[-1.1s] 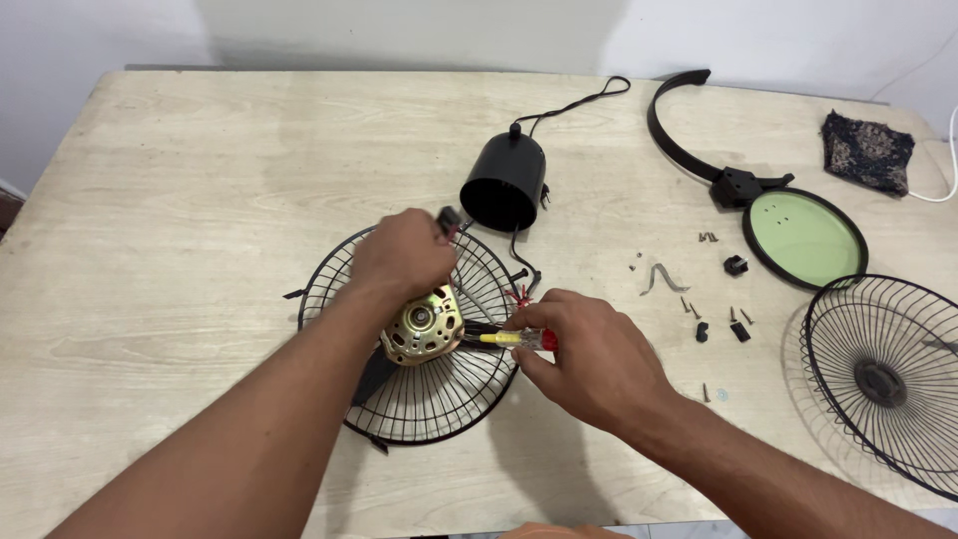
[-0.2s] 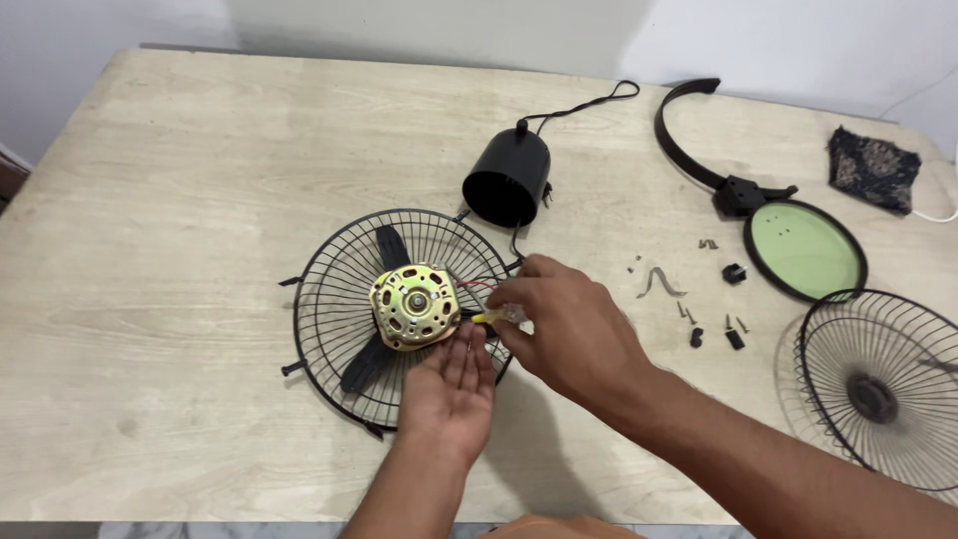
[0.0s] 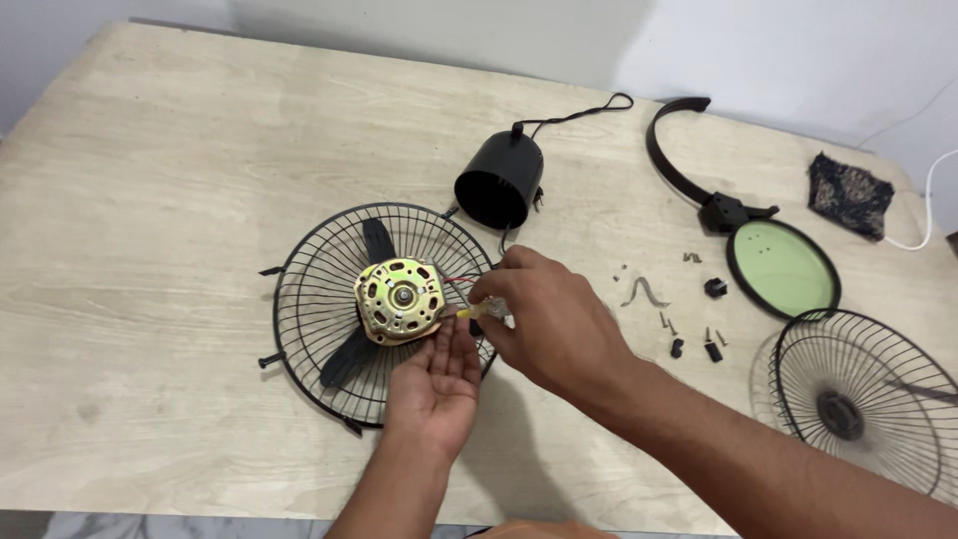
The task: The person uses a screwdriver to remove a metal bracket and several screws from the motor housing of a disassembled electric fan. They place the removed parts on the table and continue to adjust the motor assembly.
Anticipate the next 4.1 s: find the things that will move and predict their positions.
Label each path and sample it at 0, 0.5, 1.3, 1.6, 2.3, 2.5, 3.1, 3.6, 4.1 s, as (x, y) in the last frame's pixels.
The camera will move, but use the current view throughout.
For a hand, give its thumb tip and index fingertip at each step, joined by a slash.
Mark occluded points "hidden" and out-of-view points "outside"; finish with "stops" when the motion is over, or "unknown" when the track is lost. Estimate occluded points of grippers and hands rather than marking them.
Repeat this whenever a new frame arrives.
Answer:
yellow and red screwdriver: (482, 310) (478, 316) (456, 317) (452, 316) (451, 327) (450, 325) (455, 329) (506, 321) (464, 278)
brass fan motor assembly with blades and grille: (400, 299) (399, 308) (386, 304) (390, 299) (389, 302) (388, 300) (390, 301) (376, 288) (384, 254)
left hand: (424, 337)/(444, 320) (429, 339)/(444, 327) (419, 335)/(425, 325) (416, 338)/(427, 330) (406, 336)/(421, 329) (392, 350)/(407, 335) (395, 343)/(412, 332) (397, 322)/(409, 320) (380, 289)/(396, 301)
right hand: (490, 321)/(479, 297) (486, 330)/(476, 304) (460, 330)/(450, 295) (458, 331)/(451, 303) (464, 341)/(465, 328) (467, 340)/(463, 326) (464, 342)/(470, 328) (485, 325)/(483, 323) (440, 293)/(428, 299)

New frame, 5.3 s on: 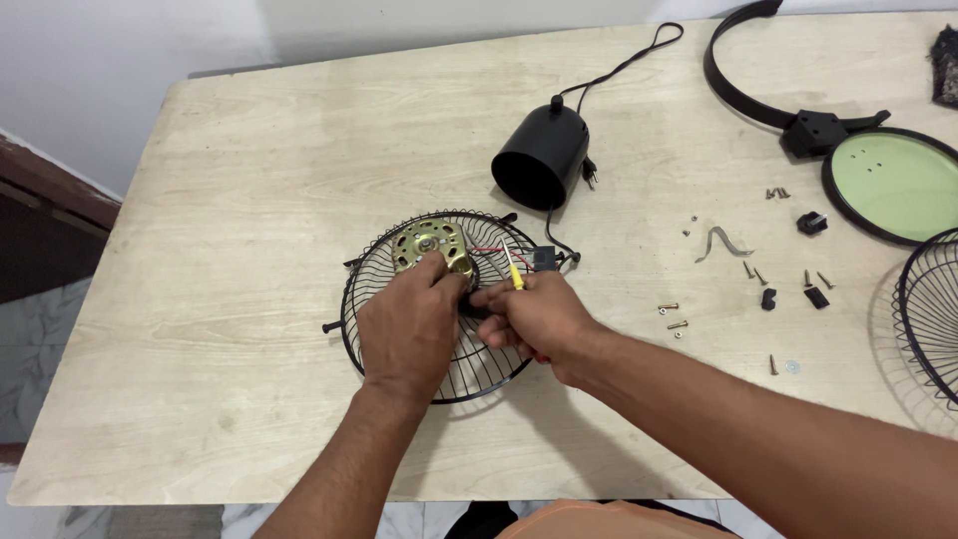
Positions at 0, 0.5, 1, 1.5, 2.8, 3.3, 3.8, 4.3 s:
yellow and red screwdriver: (518, 279) (511, 276) (484, 275) (486, 279) (515, 301) (506, 301) (498, 276) (513, 279)
brass fan motor assembly with blades and grille: (433, 256) (429, 254) (426, 261) (429, 261) (450, 273) (443, 259) (434, 240) (421, 238)
left hand: (449, 292)/(460, 280) (455, 304)/(457, 282) (448, 335)/(439, 321) (448, 337)/(444, 326) (424, 325)/(421, 323) (427, 297)/(417, 313) (416, 276)/(419, 295) (417, 274)/(412, 287)
right hand: (500, 299)/(478, 301) (483, 300)/(486, 300) (462, 304)/(486, 296) (465, 303)/(485, 296) (486, 316)/(498, 312) (476, 316)/(488, 309) (482, 292)/(482, 280) (516, 287)/(514, 271)

